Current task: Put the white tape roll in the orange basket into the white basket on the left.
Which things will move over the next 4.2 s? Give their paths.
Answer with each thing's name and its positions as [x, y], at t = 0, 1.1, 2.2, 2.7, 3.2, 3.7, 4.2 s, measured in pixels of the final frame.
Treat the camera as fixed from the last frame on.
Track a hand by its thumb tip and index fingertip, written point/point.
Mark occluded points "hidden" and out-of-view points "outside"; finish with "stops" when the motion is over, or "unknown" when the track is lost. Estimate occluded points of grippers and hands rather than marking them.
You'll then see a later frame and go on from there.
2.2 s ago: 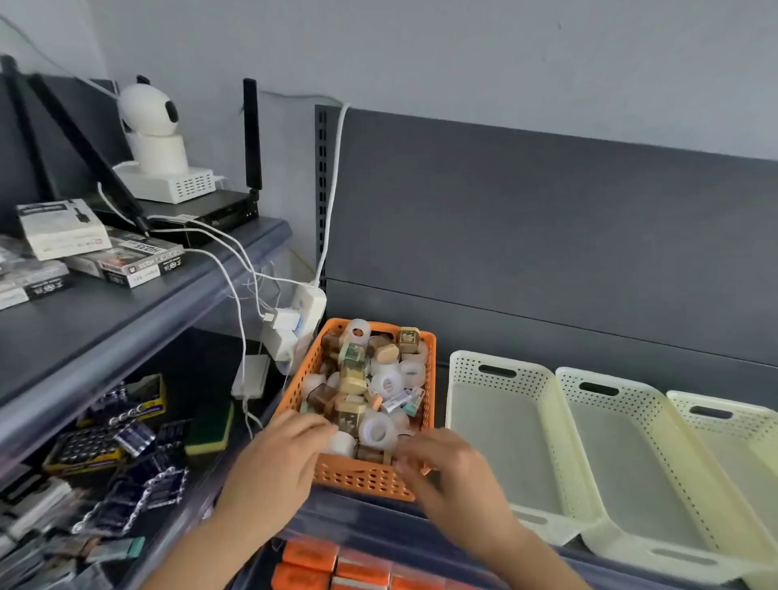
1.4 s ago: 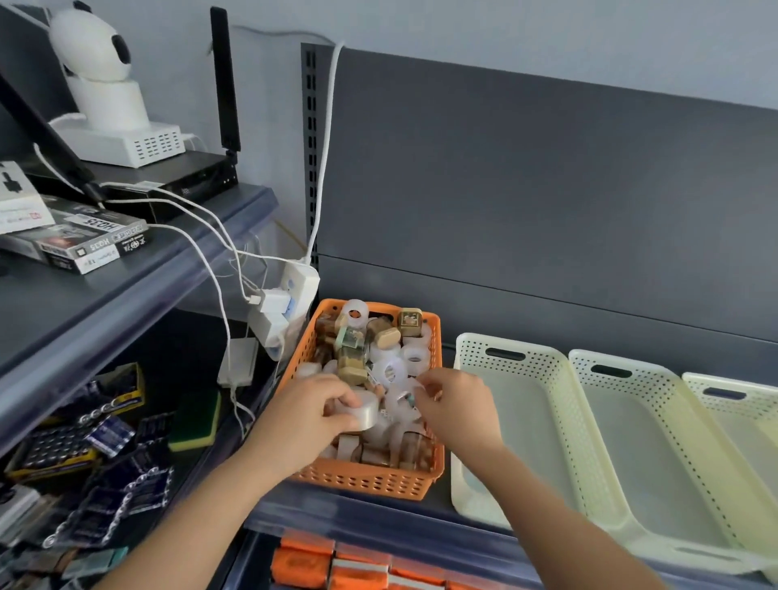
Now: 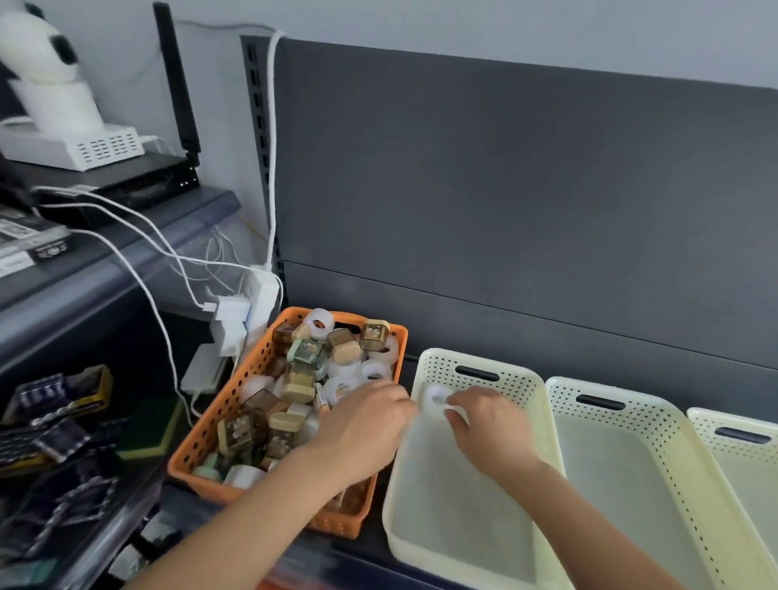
small brown block: [236, 434] [281, 416] [262, 422] [500, 397] [585, 446] [579, 430] [580, 427]
small brown block: [284, 433] [310, 430] [311, 437] [555, 398] [615, 458] [619, 450] [623, 442]
left hand: [401, 412]/[418, 407] [291, 434]/[301, 379] [286, 435]/[274, 381] [520, 413]/[519, 369] [573, 440]/[589, 427] [576, 457]/[578, 450] [384, 427]/[404, 407]
right hand: [448, 404]/[442, 395] [311, 434]/[309, 410] [309, 459]/[315, 429] [553, 417]/[563, 384] [641, 463]/[618, 447] [632, 454]/[610, 434] [457, 433]/[446, 409]

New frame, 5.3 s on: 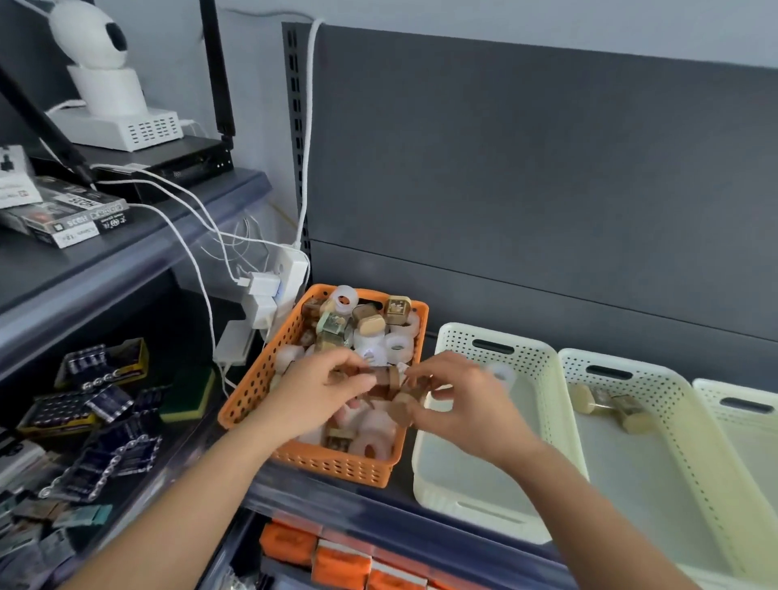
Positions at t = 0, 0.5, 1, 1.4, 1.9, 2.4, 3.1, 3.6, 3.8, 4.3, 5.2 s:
small brown block: [382, 382] [603, 433] [602, 451] [602, 465] stops
small brown block: [407, 403] [646, 456] [630, 453] [619, 442] stops
white tape roll: hidden hidden hidden hidden hidden hidden [325, 378] [469, 382] [478, 398] [470, 398] [470, 398]
white tape roll: hidden hidden hidden hidden hidden hidden [362, 396] [515, 401] [509, 410] stops
left hand: [372, 381]/[374, 371] [614, 444]/[619, 417] [606, 465]/[617, 466] [605, 448]/[607, 431] [395, 383]/[406, 371] [308, 397]/[340, 373] [327, 385]/[327, 375] [470, 389]/[469, 383] [453, 399]/[467, 393] [439, 397]/[450, 390] [329, 426]/[333, 404]
right hand: [401, 406]/[400, 381] [638, 456]/[642, 441] [649, 472]/[648, 467] [633, 455]/[627, 454] [482, 392]/[471, 369] [357, 418]/[341, 396] [359, 403]/[367, 381] [511, 412]/[509, 392] [519, 418]/[513, 401] [501, 410]/[482, 401] [366, 433]/[380, 414]

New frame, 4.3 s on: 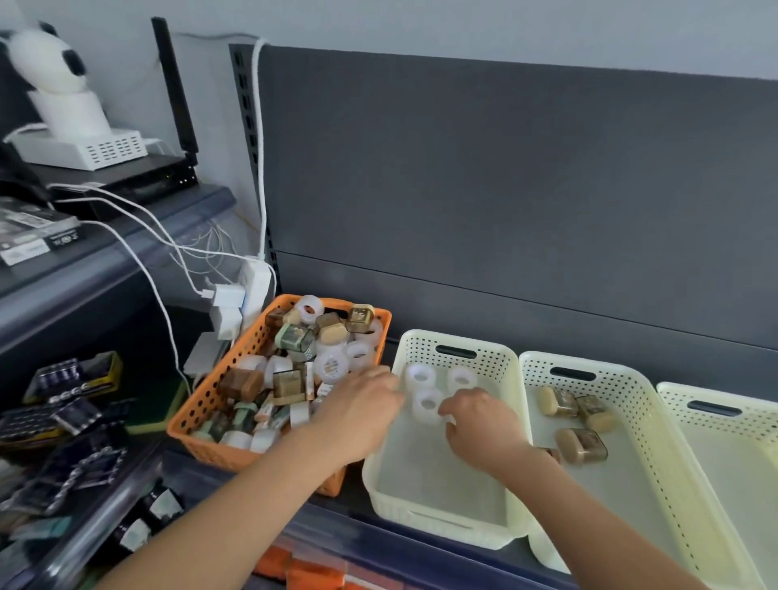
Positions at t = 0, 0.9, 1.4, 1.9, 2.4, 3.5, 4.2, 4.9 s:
white tape roll: hidden [276, 430] [367, 369] [391, 411] [413, 450] stops
white tape roll: hidden [317, 427] [399, 372] [463, 462] hidden [471, 445] stops
white tape roll: hidden hidden hidden [237, 442] [237, 442] [256, 433] [427, 472] [436, 483]
white tape roll: hidden hidden hidden [302, 421] hidden [297, 405] [464, 472] hidden
left hand: [387, 404]/[400, 396] [279, 435]/[287, 413] [378, 375]/[385, 341] [408, 448]/[412, 455] [382, 413]/[394, 409] [255, 435]/[251, 435] [419, 469]/[425, 468] [420, 474]/[427, 476]
right hand: [452, 415]/[436, 406] [314, 441]/[329, 421] [396, 379]/[403, 381] [475, 454]/[471, 449] [423, 428]/[424, 416] [296, 415]/[297, 395] [452, 490]/[459, 462] [452, 485]/[458, 467]

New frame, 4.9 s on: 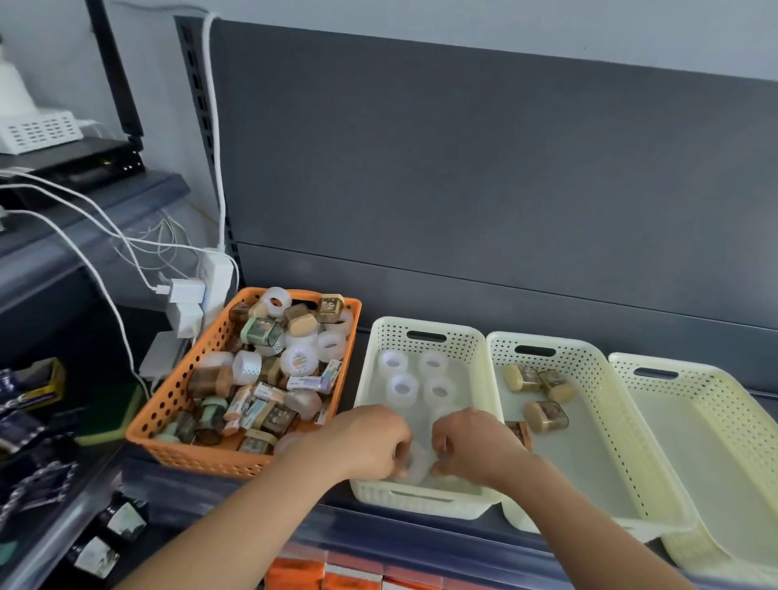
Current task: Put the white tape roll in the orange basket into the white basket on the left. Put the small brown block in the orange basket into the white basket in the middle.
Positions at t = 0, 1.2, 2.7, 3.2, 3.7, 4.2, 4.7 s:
small brown block: [210, 381] hidden [543, 484] [535, 484] stops
small brown block: [275, 418] hidden [573, 465] [584, 465] [595, 466] stops
small green block: [210, 417] [210, 417] [210, 417] [210, 417] [223, 404] [235, 392] [247, 380]
small brown block: [257, 444] [257, 444] [257, 444] [257, 444] [257, 444] [242, 438] [270, 371]
left hand: [398, 456]/[405, 457] [221, 392]/[237, 353] [547, 467]/[537, 460] [388, 403]/[400, 396] [201, 425]/[209, 430] [196, 423]/[217, 407] [255, 398]/[260, 348]
right hand: [429, 464]/[434, 446] [280, 414]/[261, 394] [596, 461]/[582, 445] [454, 412]/[450, 399] [275, 432]/[281, 432] [257, 436]/[259, 431] [273, 390]/[277, 359]

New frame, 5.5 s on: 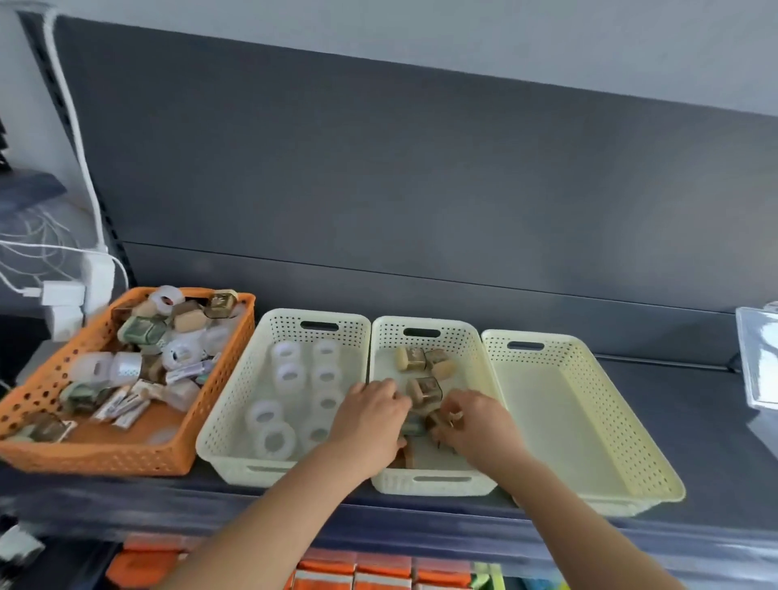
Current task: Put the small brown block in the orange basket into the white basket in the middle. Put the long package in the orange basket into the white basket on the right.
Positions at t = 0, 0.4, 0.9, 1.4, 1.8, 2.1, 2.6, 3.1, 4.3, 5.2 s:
small brown block: [440, 421] [439, 419] [435, 427] [431, 435] stops
small green block: [83, 397] [83, 397] [83, 397] [76, 414] [71, 426] [74, 425] [11, 381] [156, 336] hidden [390, 403]
small dark green block: hidden hidden hidden hidden hidden hidden [90, 405] [205, 335] [436, 388] [426, 387]
long white and teal packages: hidden hidden hidden hidden hidden hidden hidden hidden [135, 410] [121, 417]
left hand: [409, 427]/[408, 402] [396, 424]/[392, 429] [294, 390]/[305, 379] [62, 405]/[77, 403] [40, 419]/[61, 421] [46, 426]/[55, 421] [27, 396]/[12, 374] [161, 344]/[162, 309] [383, 411]/[409, 361] [65, 415]/[89, 416]
right hand: [437, 422]/[441, 414] [434, 422]/[427, 401] [352, 393]/[345, 364] [146, 389]/[148, 383] [170, 424]/[166, 431] [112, 411]/[116, 402] [77, 403]/[87, 388] [198, 344]/[203, 336] [438, 402]/[433, 384] [154, 410]/[138, 401]

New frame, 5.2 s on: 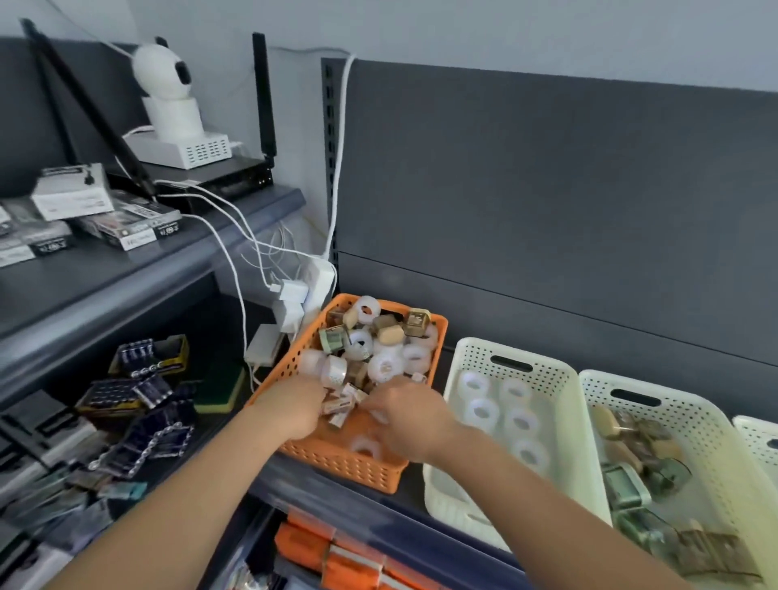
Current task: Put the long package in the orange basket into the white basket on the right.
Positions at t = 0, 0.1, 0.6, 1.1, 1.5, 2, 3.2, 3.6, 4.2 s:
long white and purple packages: [334, 404] [327, 405] hidden hidden hidden [313, 400] [433, 361] [755, 510] outside
long white and teal packages: [346, 420] [343, 420] [331, 418] [338, 432] [345, 424] hidden [473, 378] outside outside
left hand: [302, 406]/[314, 409] [306, 412]/[310, 419] [296, 417]/[328, 392] [298, 417]/[319, 408] [298, 432]/[309, 433] [309, 398]/[312, 395] [431, 369]/[429, 363] [712, 509]/[716, 505] outside
right hand: [378, 423]/[362, 409] [362, 426]/[342, 409] [358, 421]/[346, 411] [359, 416]/[352, 411] [365, 411]/[358, 405] [365, 417]/[368, 416] [468, 372]/[465, 361] [771, 520]/outside outside

